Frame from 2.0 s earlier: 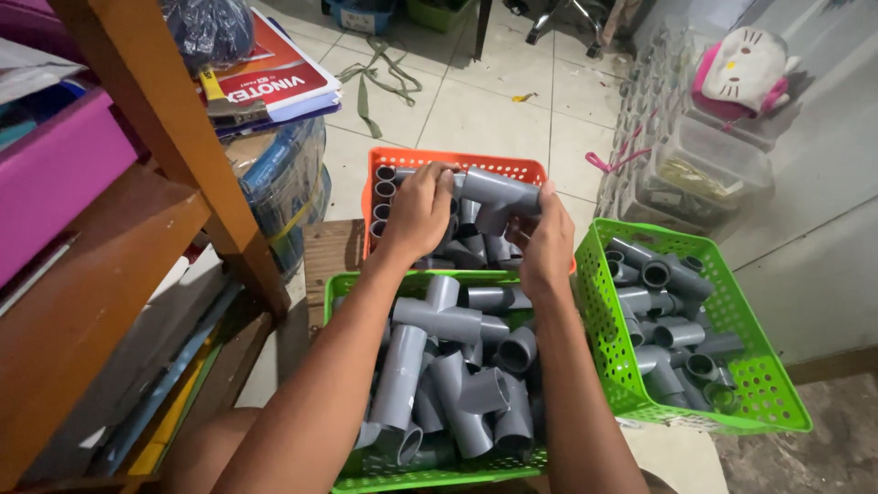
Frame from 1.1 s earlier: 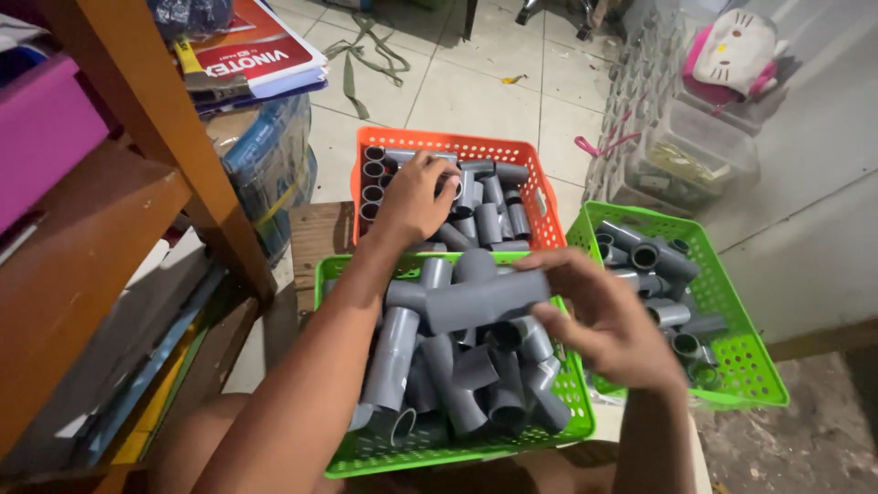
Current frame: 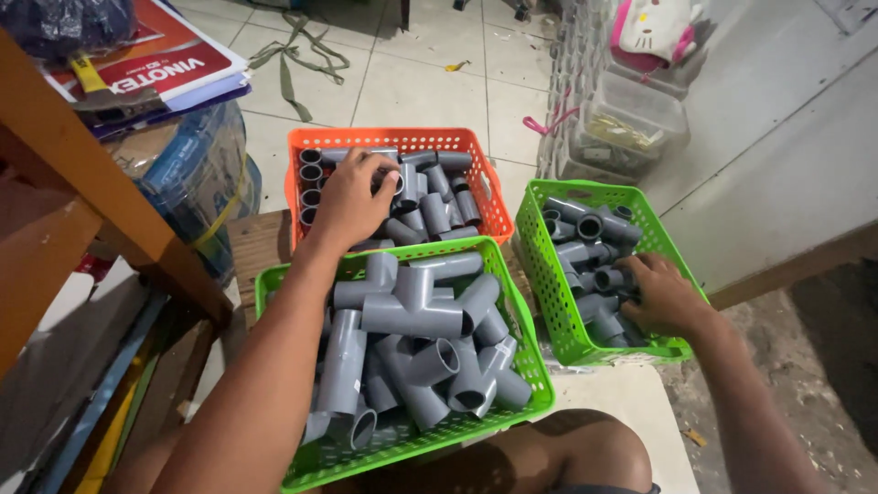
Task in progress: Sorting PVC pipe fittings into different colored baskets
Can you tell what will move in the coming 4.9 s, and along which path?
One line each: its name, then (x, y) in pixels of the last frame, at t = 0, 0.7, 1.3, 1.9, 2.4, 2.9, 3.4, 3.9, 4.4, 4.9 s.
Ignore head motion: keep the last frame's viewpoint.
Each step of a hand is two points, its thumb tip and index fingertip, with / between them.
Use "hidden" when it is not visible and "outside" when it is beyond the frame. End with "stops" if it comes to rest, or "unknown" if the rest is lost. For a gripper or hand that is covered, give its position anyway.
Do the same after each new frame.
small gray PVC fitting: (613, 280) (460, 202) (460, 202) hidden hidden hidden hidden hidden hidden hidden
small gray PVC fitting: hidden (640, 274) (646, 276) (458, 196) (435, 188) (427, 187) (422, 184) (429, 189) hidden hidden
large gray PVC tee: (608, 228) (608, 228) (608, 228) (608, 228) (608, 228) (604, 228) (600, 221) (564, 190) (432, 177) (417, 189)
small gray PVC tee: (567, 211) (567, 211) (567, 211) (567, 211) (567, 211) (567, 211) (573, 213) (524, 155) (392, 147) (399, 242)
left hand: (395, 178)/(396, 170) (409, 171)/(416, 154) (433, 215)/(442, 209) (467, 201)/(471, 167) (438, 193)/(441, 171) (429, 188)/(432, 174) (426, 184)/(430, 174) (438, 174)/(441, 151) (411, 151)/(397, 147) (435, 162)/(435, 165)
right hand: (620, 305)/(614, 266) (518, 202)/(551, 150) (656, 295)/(640, 269) (468, 226)/(475, 187) (593, 243)/(606, 216) (580, 239)/(590, 223) (571, 235)/(592, 213) (569, 182)/(554, 184) (480, 157)/(466, 175) (447, 160)/(436, 129)

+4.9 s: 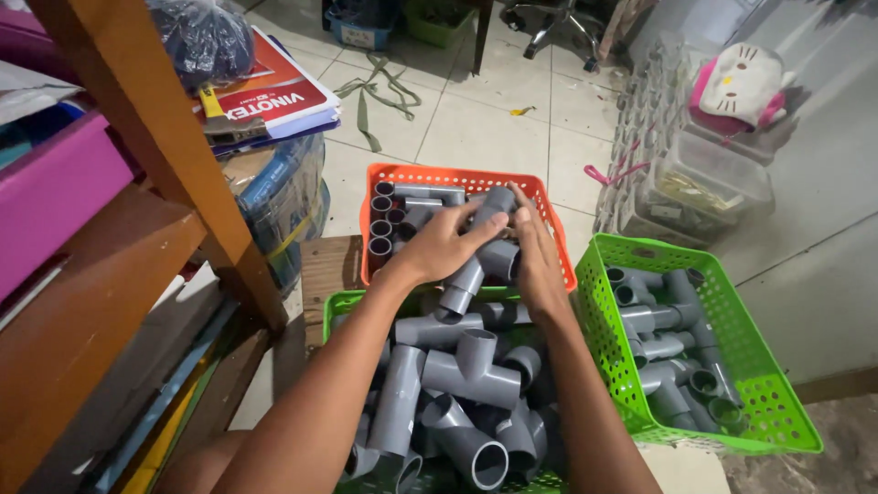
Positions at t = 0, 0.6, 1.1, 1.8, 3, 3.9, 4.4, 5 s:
large gray PVC tee: (490, 237) (505, 241) (500, 223) (498, 219) (495, 225) (457, 218) (474, 235) (444, 355)
small gray PVC tee: (462, 285) (486, 313) hidden hidden hidden hidden hidden hidden
left hand: (510, 213)/(506, 213) (495, 243)/(492, 225) (475, 219)/(464, 212) (460, 199)/(454, 207) (487, 222)/(474, 197) (434, 184)/(432, 203) (475, 201)/(466, 205) (481, 199)/(511, 273)
right hand: (521, 211)/(511, 179) (549, 207)/(533, 212) (555, 212)/(548, 217) (558, 222)/(550, 217) (556, 231)/(547, 215) (533, 227)/(550, 202) (535, 225)/(511, 210) (520, 220)/(505, 214)

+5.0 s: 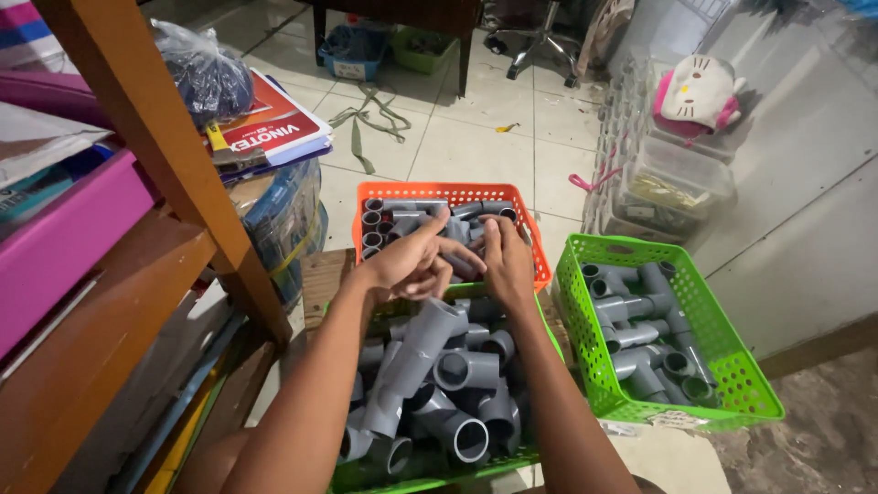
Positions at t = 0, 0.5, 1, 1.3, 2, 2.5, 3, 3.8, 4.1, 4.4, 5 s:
large gray PVC tee: (423, 343) (440, 356) stops
small gray PVC fitting: hidden hidden hidden hidden (607, 282) (623, 277) (557, 229) (487, 233) (487, 233) (487, 233) hidden
small gray PVC fitting: hidden hidden hidden hidden hidden hidden hidden (600, 275) (604, 277) (598, 275) (483, 237)
left hand: (446, 205)/(481, 269) (471, 256)/(464, 264) (472, 256)/(466, 262) (474, 258)/(468, 265) (471, 258)/(469, 265) (468, 257)/(468, 262) (463, 239)/(467, 246) (468, 250)/(463, 210) (466, 250)/(465, 223) stops
right hand: (489, 223)/(477, 219) (490, 227)/(478, 221) (493, 225)/(486, 218) (592, 226)/(595, 220) (587, 287)/(605, 276) (602, 274)/(615, 269) (587, 206)/(563, 211) (598, 248)/(606, 238) (586, 283)/(601, 268) (590, 286)/(598, 273) (573, 206)/(562, 206)

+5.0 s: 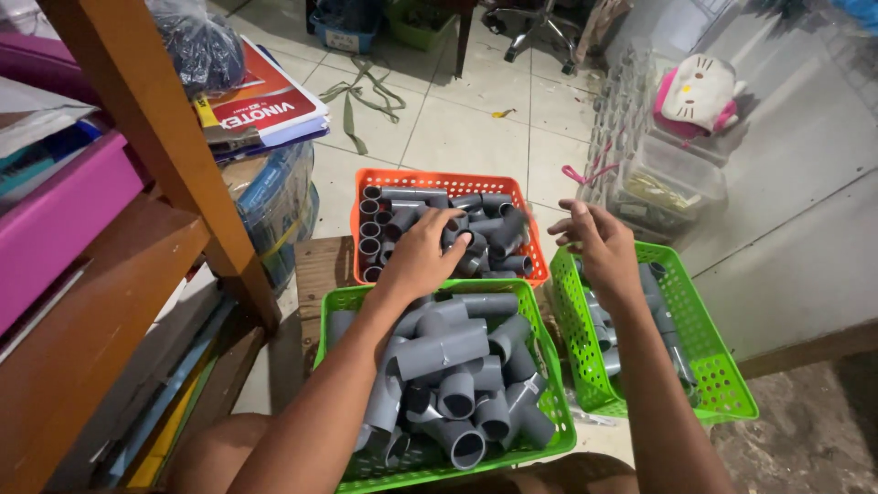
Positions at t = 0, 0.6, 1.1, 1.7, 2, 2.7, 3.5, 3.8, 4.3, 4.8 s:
large gray PVC tee: hidden (615, 300) (619, 303) (652, 269) (547, 224) (458, 203) (461, 232) (451, 221) (453, 224) (461, 215)
left hand: (465, 238)/(466, 215) (465, 246)/(464, 225) (462, 238)/(459, 211) (462, 225)/(452, 202) (447, 205)/(459, 202) (425, 196)/(421, 195) (418, 200)/(430, 212) (397, 188)/(404, 199) (399, 189)/(410, 205) (384, 187)/(401, 204)
right hand: (578, 206)/(566, 205) (595, 312)/(592, 295) (612, 328)/(602, 297) (656, 284)/(655, 261) (538, 240)/(560, 210) (461, 235)/(480, 216) (509, 214)/(495, 208) (544, 219)/(527, 238) (476, 238)/(480, 205) (477, 232)/(491, 210)

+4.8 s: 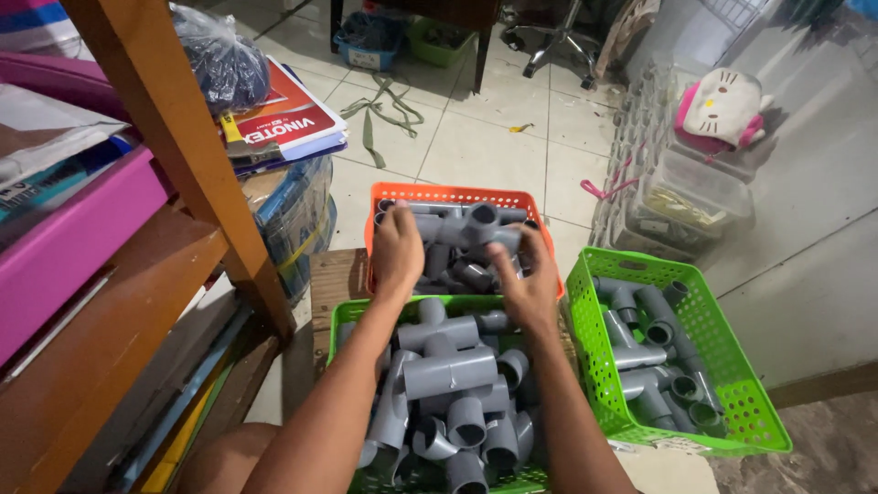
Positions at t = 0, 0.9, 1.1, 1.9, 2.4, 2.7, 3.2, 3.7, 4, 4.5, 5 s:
large gray PVC tee: (475, 229) (545, 305) (531, 315) (515, 342) stops
large gray PVC tee: hidden hidden hidden hidden (644, 374) (647, 372) (656, 353) (718, 329) (646, 255) (489, 216) (470, 211)
small gray PVC fitting: hidden hidden hidden hidden hidden hidden hidden (659, 330) (599, 261) (455, 223) (422, 204)
left hand: (398, 201)/(415, 218) (449, 219)/(441, 229) (447, 219)/(440, 229) (447, 217)/(443, 231) (448, 220)/(444, 230) (447, 221)/(444, 231) (447, 221)/(444, 232) (448, 220)/(443, 237) (449, 213)/(448, 227) (479, 226)/(467, 198) (445, 199)/(430, 202)
right hand: (490, 247)/(505, 225) (584, 236)/(527, 266) (558, 248)/(527, 282) (621, 292)/(622, 272) (618, 392)/(615, 347) (626, 402)/(613, 346) (645, 381)/(643, 354) (751, 310)/(735, 318) (676, 243)/(656, 250) (512, 205)/(512, 202) (538, 209)/(529, 225)

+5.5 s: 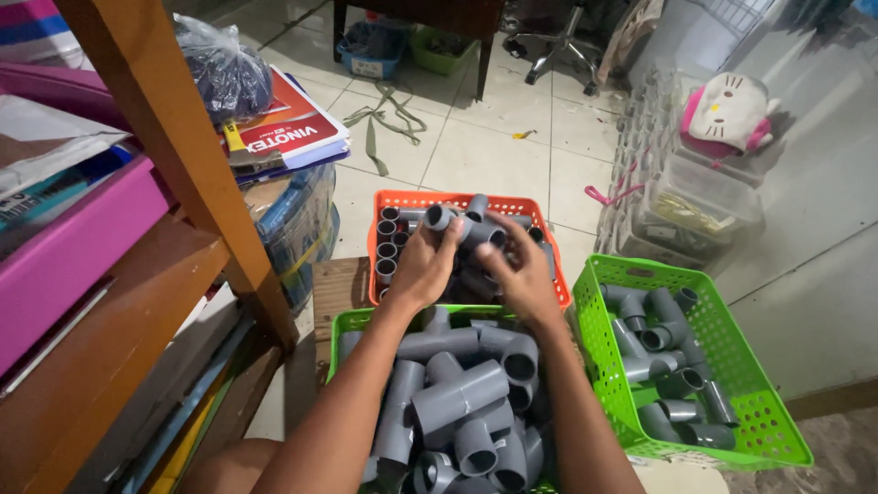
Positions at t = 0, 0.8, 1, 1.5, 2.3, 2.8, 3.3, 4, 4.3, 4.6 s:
large gray PVC tee: (476, 233) (493, 222) (505, 213) (502, 226) (420, 320) (384, 394) stops
small gray PVC fitting: (439, 218) (415, 210) (443, 226) hidden hidden hidden hidden hidden hidden hidden
left hand: (464, 215)/(456, 214) (434, 210)/(433, 211) (460, 232)/(436, 196) (477, 235)/(467, 218) (448, 279)/(446, 298) (429, 291)/(418, 289) (553, 291)/(534, 231) (488, 300)/(478, 236) stops
right hand: (481, 248)/(489, 212) (498, 240)/(511, 210) (531, 228)/(525, 219) (542, 225)/(518, 232) (532, 221)/(506, 217) (525, 221)/(503, 221) (486, 251)/(493, 232) (513, 226)/(506, 216) (674, 219)/(657, 207) (665, 306)/(676, 292)

